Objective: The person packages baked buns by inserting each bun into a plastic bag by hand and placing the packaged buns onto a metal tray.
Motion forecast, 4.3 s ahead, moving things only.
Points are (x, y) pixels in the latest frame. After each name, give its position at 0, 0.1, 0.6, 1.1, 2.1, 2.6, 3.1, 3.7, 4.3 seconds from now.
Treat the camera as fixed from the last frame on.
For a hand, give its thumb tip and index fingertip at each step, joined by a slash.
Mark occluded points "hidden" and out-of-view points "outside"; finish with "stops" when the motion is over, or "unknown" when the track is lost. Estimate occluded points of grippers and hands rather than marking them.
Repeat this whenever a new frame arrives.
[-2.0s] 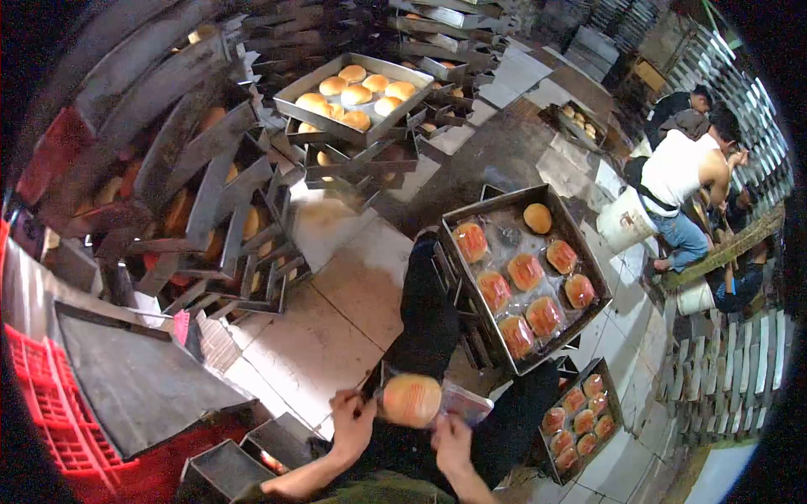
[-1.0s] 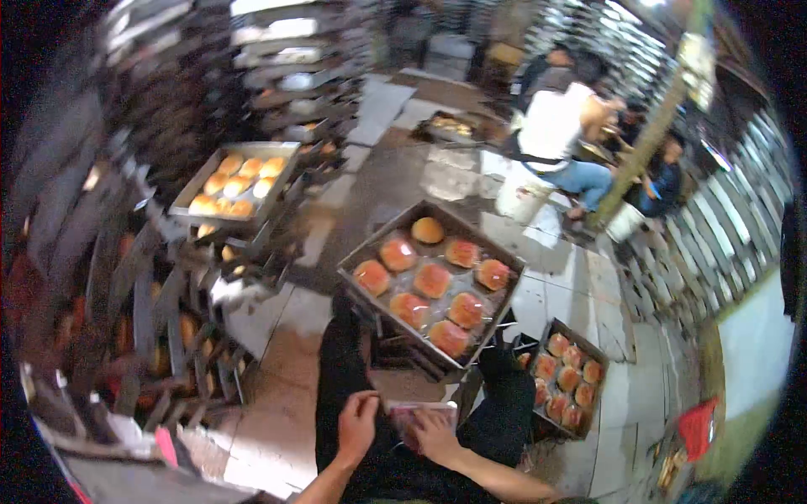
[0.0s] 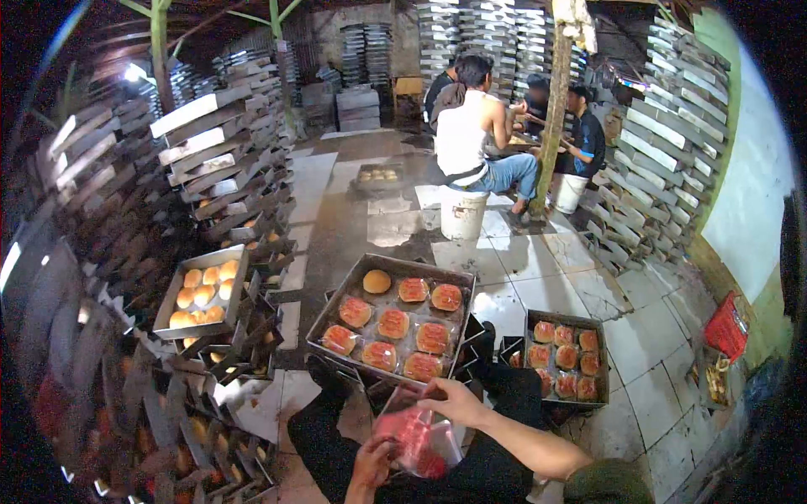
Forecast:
round golden bun: (376, 281) (376, 281) (376, 281) (376, 281) (388, 306) (452, 372) (391, 402) (341, 399) (382, 400)
clear plastic bag with red print: (410, 428) (404, 425) (463, 328) (378, 363) (352, 364) (412, 377) (395, 402) (344, 406) (395, 406)
left hand: (390, 442)/(392, 433) (387, 434)/(390, 430) (379, 412)/(378, 409) (349, 374)/(350, 372) (322, 367)/(329, 368) (377, 392)/(387, 379) (343, 393)/(358, 373) (311, 394)/(324, 384) (355, 391)/(368, 379)
right hand: (420, 401)/(424, 394) (420, 393)/(425, 387) (484, 337)/(484, 341) (402, 335)/(405, 334) (388, 278)/(378, 288) (456, 382)/(459, 357) (406, 460)/(392, 412) (361, 462)/(352, 456) (437, 442)/(436, 431)

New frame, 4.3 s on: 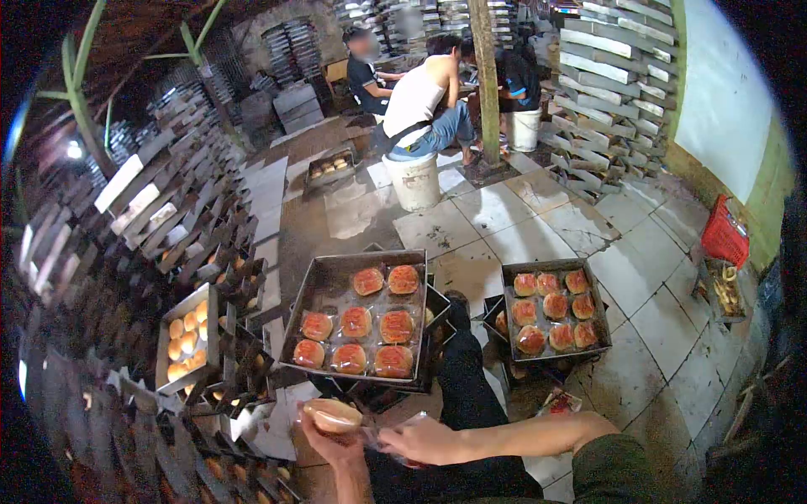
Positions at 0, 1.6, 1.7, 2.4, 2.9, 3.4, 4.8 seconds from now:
bun in printed plastic bag: (317, 325) (317, 325) (317, 325) (317, 325) (321, 324) (518, 276) (503, 280)
round golden bun: (332, 415) (306, 426) (335, 450) (319, 271) (334, 282) (530, 241) (523, 267)
clear plastic bag with red print: (340, 421) (312, 426) (339, 448) (328, 270) (334, 283) (528, 241) (523, 267)
square metal tray of buns: (357, 318) (357, 318) (357, 318) (357, 318) (365, 315) (551, 283) (541, 302)
left hand: (300, 412)/(312, 397) (295, 452)/(296, 452) (324, 470)/(317, 467) (299, 448)/(292, 446) (345, 436)/(340, 432) (356, 436)/(349, 435) (371, 422)/(361, 419)
right hand: (390, 451)/(387, 439) (331, 416)/(336, 414) (366, 442)/(371, 443) (322, 244)/(338, 230) (426, 340)/(428, 331) (599, 334)/(599, 330) (551, 373)/(545, 370)

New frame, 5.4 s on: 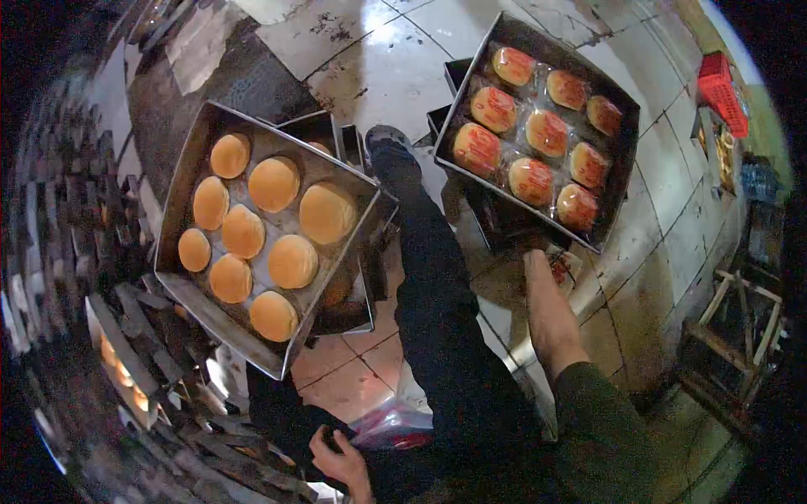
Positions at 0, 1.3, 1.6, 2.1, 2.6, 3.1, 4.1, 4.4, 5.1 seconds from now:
bun in printed plastic bag: (494, 108) (494, 108) (494, 108) (497, 140) stops
round golden bun: (512, 66) (512, 66) (512, 66) (504, 84) stops
clear plastic bag with red print: (512, 66) (512, 66) (512, 66) (504, 84) stops
square metal tray of buns: (542, 130) (542, 130) (542, 130) (549, 145) stops
round golden bun: (194, 249) (194, 249) (194, 249) (194, 249) (194, 249) (194, 249) (194, 249) (194, 249) (273, 310)
clear plastic bag with red print: hidden hidden hidden hidden hidden hidden outside (306, 488) (269, 440)
stack of plastic bags: (393, 426) (393, 426) (393, 426) (393, 426) (393, 426) (398, 427) (397, 443) (389, 432) (389, 432)
left hand: (338, 429)/(322, 427) (335, 429)/(321, 427) (337, 432)/(321, 429) (336, 441)/(321, 437) (338, 448)/(325, 443) (361, 452)/(350, 442) (369, 495)/(359, 482) (317, 486)/(315, 475) (280, 462)/(285, 455)
right hand: (533, 209)/(525, 208) (528, 227)/(523, 226) (552, 244)/(549, 241) (566, 224)/(575, 226) (594, 268)/(583, 272) (471, 428)/(473, 417) outside (281, 494)/(281, 484) (236, 362)/(237, 330)

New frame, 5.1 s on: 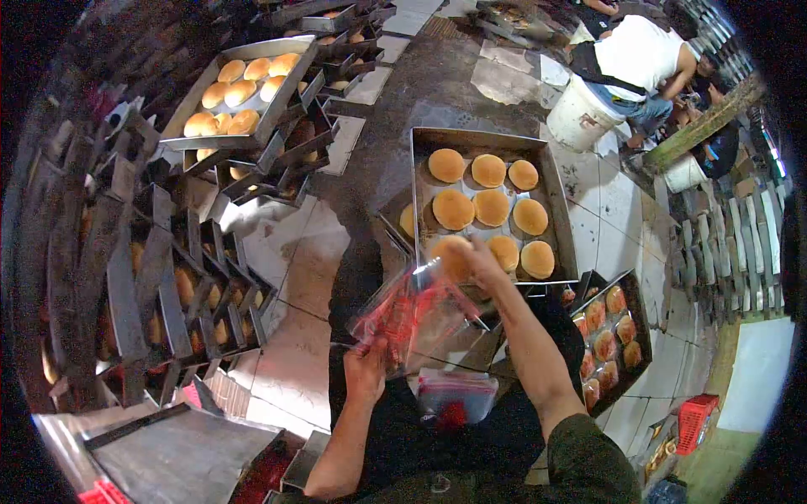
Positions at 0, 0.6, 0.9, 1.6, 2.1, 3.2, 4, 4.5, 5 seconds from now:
round golden bun: (451, 257) (550, 373) (470, 435) (365, 366) (387, 367) hidden (377, 415) (458, 265) (458, 265)
clear plastic bag with red print: (406, 315) (513, 334) (450, 405) (362, 375) (380, 359) hidden (374, 413) (458, 265) (458, 265)
left hand: (380, 339)/(385, 339) (405, 395)/(386, 365) outside/(502, 433) (328, 412)/(370, 382) (357, 391)/(387, 364) unknown
right hand: (447, 249)/(457, 238) (584, 422)/(598, 395) outside/(540, 488) outside (442, 481)/(445, 467) unknown

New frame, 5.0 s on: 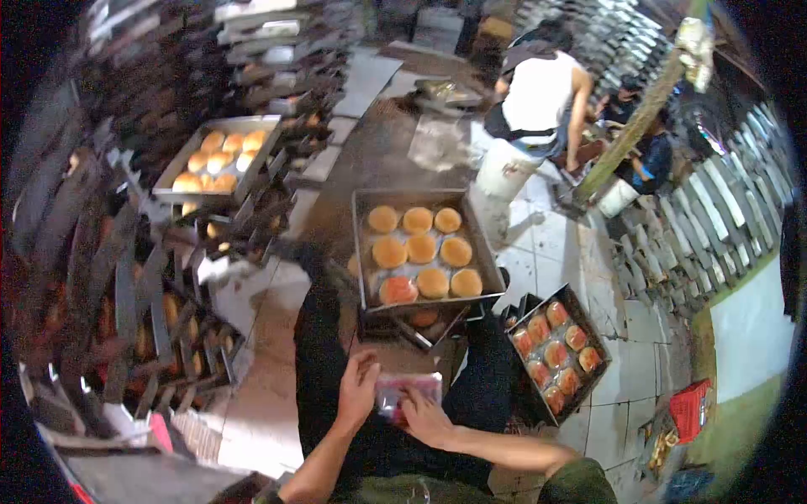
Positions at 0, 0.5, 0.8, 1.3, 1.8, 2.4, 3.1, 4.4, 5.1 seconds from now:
round golden bun: (432, 282) (432, 282) (432, 282) (426, 289) (429, 362) (413, 365) (340, 314) (330, 399) (325, 373)
clear plastic bag with red print: hidden (394, 373) (380, 361) (362, 357) (389, 379) (394, 366) (337, 331) (330, 403) (325, 380)
left hand: (379, 363)/(375, 351) (378, 372)/(379, 370) (358, 343)/(354, 345) (341, 331)/(345, 330) (363, 342)/(360, 336) (408, 403)/(376, 338) (310, 293)/(344, 283) (305, 373)/(305, 368) (302, 307)/(298, 307)
right hand: (403, 413)/(404, 401) (443, 322)/(446, 322) (433, 272)/(438, 277) (425, 279)/(431, 269) (429, 361)/(444, 328) (469, 460)/(446, 376) (391, 370)/(395, 356) (354, 367)/(353, 359) (349, 306)/(351, 295)

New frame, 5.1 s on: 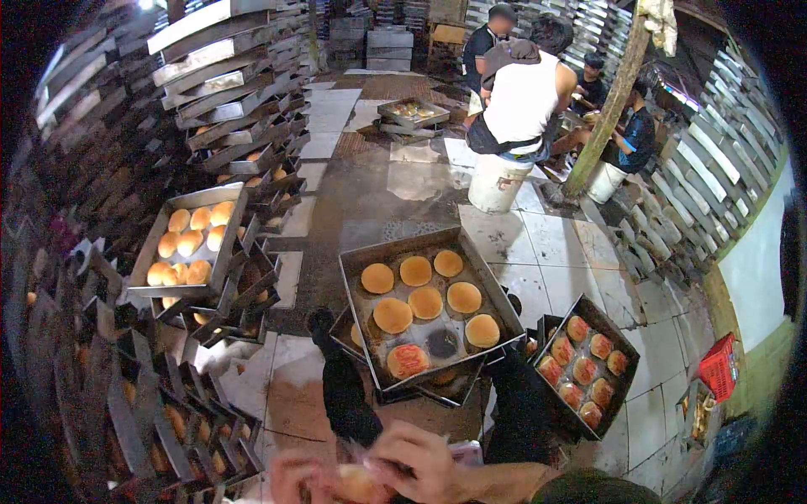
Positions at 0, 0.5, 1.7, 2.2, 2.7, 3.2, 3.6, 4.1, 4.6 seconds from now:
round golden bun: (359, 483) outside (437, 333) stops
clear plastic bag with red print: (359, 479) outside (436, 333) stops
round golden bun: (482, 331) (482, 331) (482, 331) (482, 331) (482, 331) (478, 335) (459, 406) (469, 455) (372, 416)
clear plastic bag with red print: hidden hidden hidden (441, 470) (429, 404) (402, 391) (433, 417) (472, 460) (375, 432)
stack of plastic bags: (463, 455) (463, 455) (445, 465) (445, 477) (449, 456) stops
left hand: (322, 471)/(316, 464) outside (396, 463)/(393, 454) (435, 466)/(431, 451) (401, 422)/(394, 421) (383, 400)/(392, 400) (410, 419)/(402, 407) (441, 463)/(453, 426) (332, 415)/(360, 395)
right hand: (376, 460)/(375, 448) (427, 488)/(428, 485) (450, 481)/(445, 473) (453, 448)/(449, 442) (464, 365)/(468, 367) (468, 327)/(482, 313) (465, 400)/(464, 377) outside/(477, 470) outside/(407, 497)

